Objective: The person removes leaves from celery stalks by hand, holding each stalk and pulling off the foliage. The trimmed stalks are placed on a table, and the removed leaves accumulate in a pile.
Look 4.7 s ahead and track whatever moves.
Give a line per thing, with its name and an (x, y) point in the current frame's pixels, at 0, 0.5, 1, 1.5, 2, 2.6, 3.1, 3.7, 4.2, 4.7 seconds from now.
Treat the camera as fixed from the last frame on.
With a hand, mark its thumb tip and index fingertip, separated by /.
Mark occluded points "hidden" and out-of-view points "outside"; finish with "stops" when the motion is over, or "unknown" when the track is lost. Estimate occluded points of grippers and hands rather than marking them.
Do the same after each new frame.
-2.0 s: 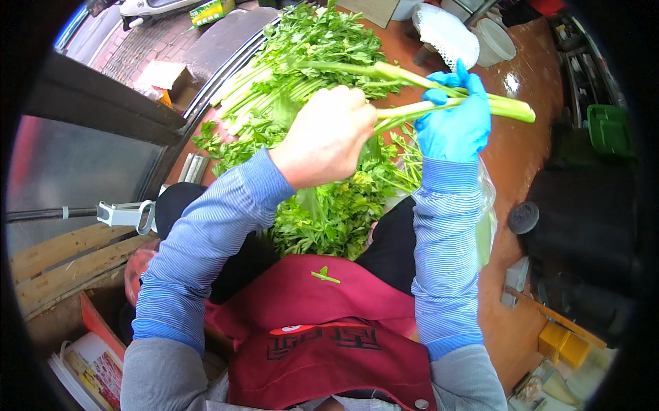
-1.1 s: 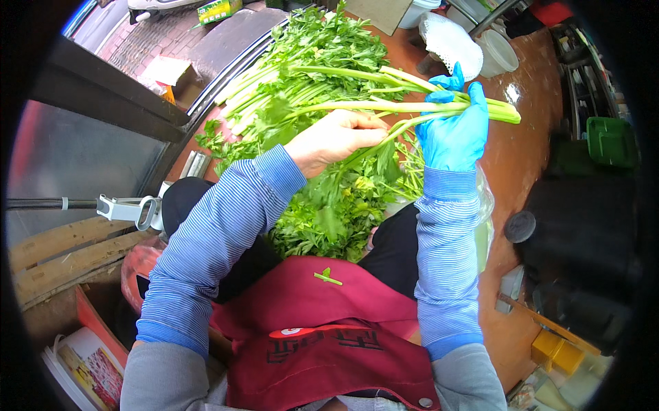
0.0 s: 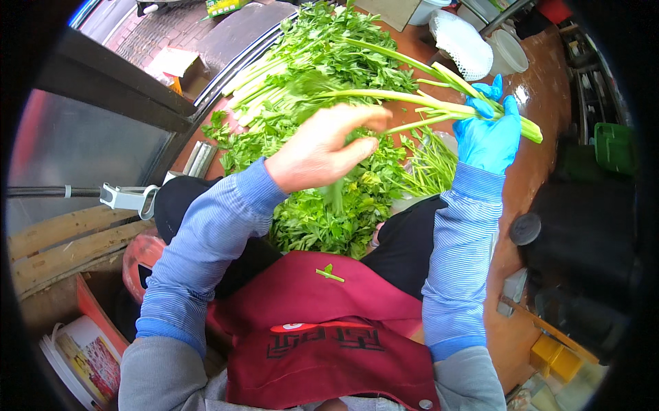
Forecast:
slender celery bunch: (443, 103) (465, 101) (449, 110) (449, 142) (435, 128) (452, 113) (474, 127) (454, 127) (467, 106) (392, 90)
left hand: (364, 135)/(378, 122) (292, 89)/(300, 96) (330, 78)/(347, 64) (357, 205)/(356, 201) (322, 154)/(320, 156) (297, 89)/(308, 52) (340, 144)/(336, 148) (323, 83)/(337, 44) (317, 129)/(315, 108) (340, 104)/(333, 79)
right hand: (509, 99)/(497, 80) (526, 115)/(519, 99) (517, 105)/(506, 85) (509, 104)/(493, 87) (504, 103)/(490, 86) (521, 113)/(511, 93) (527, 114)/(517, 95) (519, 104)/(502, 84) (528, 117)/(510, 89) (434, 76)/(410, 61)

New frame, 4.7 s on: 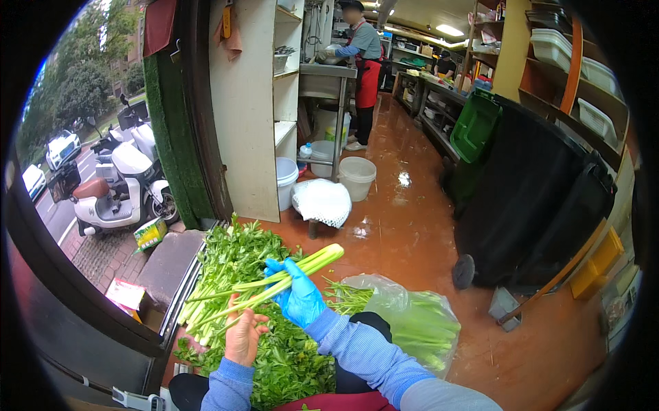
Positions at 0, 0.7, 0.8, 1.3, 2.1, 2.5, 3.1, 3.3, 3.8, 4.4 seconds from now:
slender celery bunch: (273, 284) (243, 305) (241, 307) (237, 314) (306, 315) (324, 318) hidden hidden hidden hidden
left hand: (247, 308)/(240, 294) (209, 304)/(217, 303) (201, 307)/(210, 306) (188, 315)/(194, 315) (255, 312)/(261, 315) (283, 310)/(286, 313) (267, 303)/(269, 306) (227, 293)/(229, 295) (214, 330)/(210, 327) (184, 331)/(181, 332)
right hand: (289, 260)/(273, 260) (265, 290)/(248, 295) (261, 295)/(246, 306) (360, 253)/(359, 253) (361, 318)/(364, 314) (362, 325)/(364, 323) (347, 327)/(350, 325) (327, 315)/(335, 312) (276, 318)/(289, 312) (288, 313)/(297, 310)

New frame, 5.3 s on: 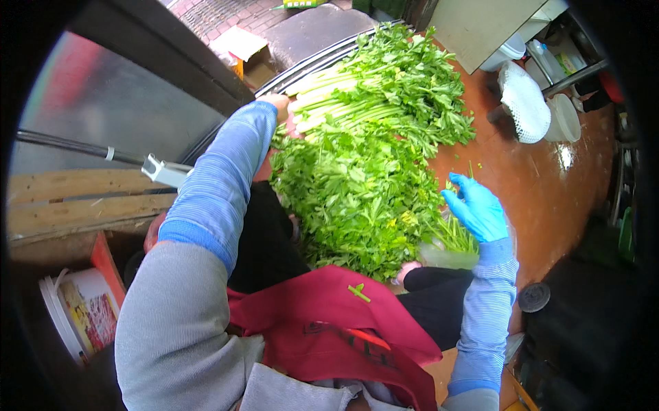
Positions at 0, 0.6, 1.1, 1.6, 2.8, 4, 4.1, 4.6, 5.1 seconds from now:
thick leafy celery bunch: hidden hidden (367, 133) (367, 133) (364, 134) (419, 84) (416, 93) (448, 113) (510, 130)
left hand: (282, 120)/(280, 115) (342, 125)/(346, 118) (363, 164)/(351, 153) (358, 152)/(350, 155) (324, 155)/(326, 149) (374, 80)/(371, 72) (365, 80)/(361, 69) (446, 93)/(444, 79) (526, 129)/(523, 108)
right hand: (447, 202)/(456, 185) (442, 195)/(451, 178) (445, 202)/(453, 181) (443, 204)/(451, 183) (436, 196)/(442, 173) (460, 159)/(470, 143) (461, 151)/(472, 137) (444, 135)/(474, 93) (489, 129)/(504, 112)

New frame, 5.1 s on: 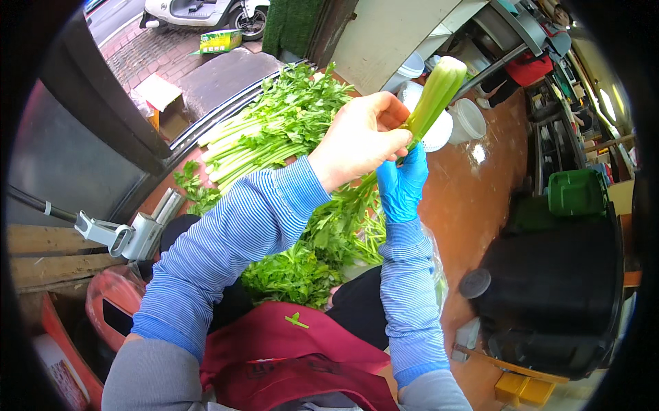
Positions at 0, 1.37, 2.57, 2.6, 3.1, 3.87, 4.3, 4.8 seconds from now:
thick leafy celery bunch: (404, 142) (407, 159) (413, 155) (416, 153) (403, 155) (396, 162) stops
left hand: (412, 137)/(409, 119) (383, 145)/(376, 157) (368, 165)/(372, 150) (369, 159)/(374, 146) (353, 164)/(364, 162) (358, 173)/(362, 164) (365, 184)/(362, 179) (343, 192)/(350, 184)
right hand: (383, 146)/(397, 127) (393, 150)/(404, 142) (428, 120)/(419, 114) (429, 118)/(422, 112) (405, 129)/(387, 128) (396, 134)/(378, 134) (397, 137)/(380, 137) (396, 138)/(379, 140)

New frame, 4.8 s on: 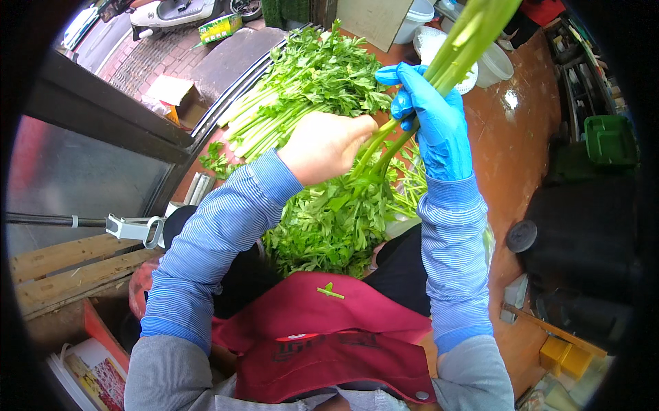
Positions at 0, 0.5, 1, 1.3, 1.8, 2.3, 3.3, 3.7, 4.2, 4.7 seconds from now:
thick leafy celery bunch: (417, 105) (420, 117) (450, 117) (438, 115) (445, 116) (442, 127) (456, 130) (460, 129) (463, 133) (425, 116)
left hand: (362, 139)/(368, 130) (310, 89)/(315, 94) (302, 109)/(301, 104) (349, 127)/(351, 125) (366, 142)/(373, 114) (368, 172)/(371, 163) (294, 111)/(310, 99) (349, 158)/(350, 156) (325, 143)/(320, 121) (384, 171)/(384, 154)
right hand: (406, 70)/(389, 77) (429, 70)/(406, 76) (483, 70)/(460, 63) (467, 66)/(443, 61) (479, 71)/(455, 63) (482, 75)/(457, 70) (508, 80)/(485, 70) (507, 85)/(486, 73) (529, 96)/(506, 80) (470, 64)/(440, 41)

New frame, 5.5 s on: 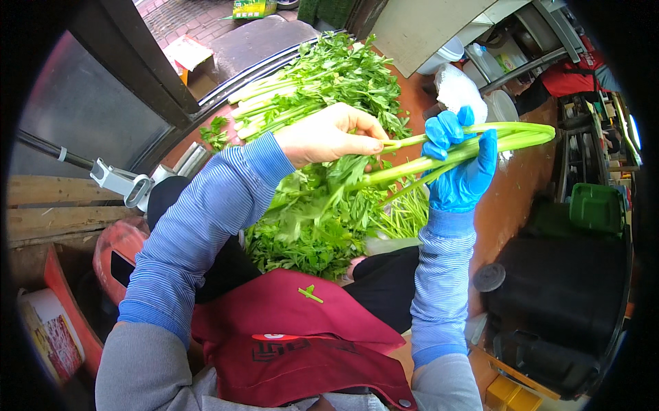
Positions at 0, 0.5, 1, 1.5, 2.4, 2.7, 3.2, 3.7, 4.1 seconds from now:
thick leafy celery bunch: (427, 159) (424, 146) (426, 144) (442, 148) (460, 160) (446, 158) (425, 165) (456, 167) (438, 160)
left hand: (380, 143)/(385, 146) (371, 137)/(366, 128) (359, 134)/(354, 136) (357, 135)/(361, 124) (331, 156)/(329, 129) (331, 96)/(338, 79) (328, 66)/(328, 85) (279, 95)/(289, 88) (379, 172)/(375, 166)
right hand: (494, 132)/(466, 111) (481, 123)/(450, 91) (455, 118)/(426, 91) (507, 133)/(481, 99) (536, 153)/(519, 132) (527, 143)/(510, 123) (500, 125)/(477, 114) (538, 146)/(523, 131) (520, 135)/(502, 118)

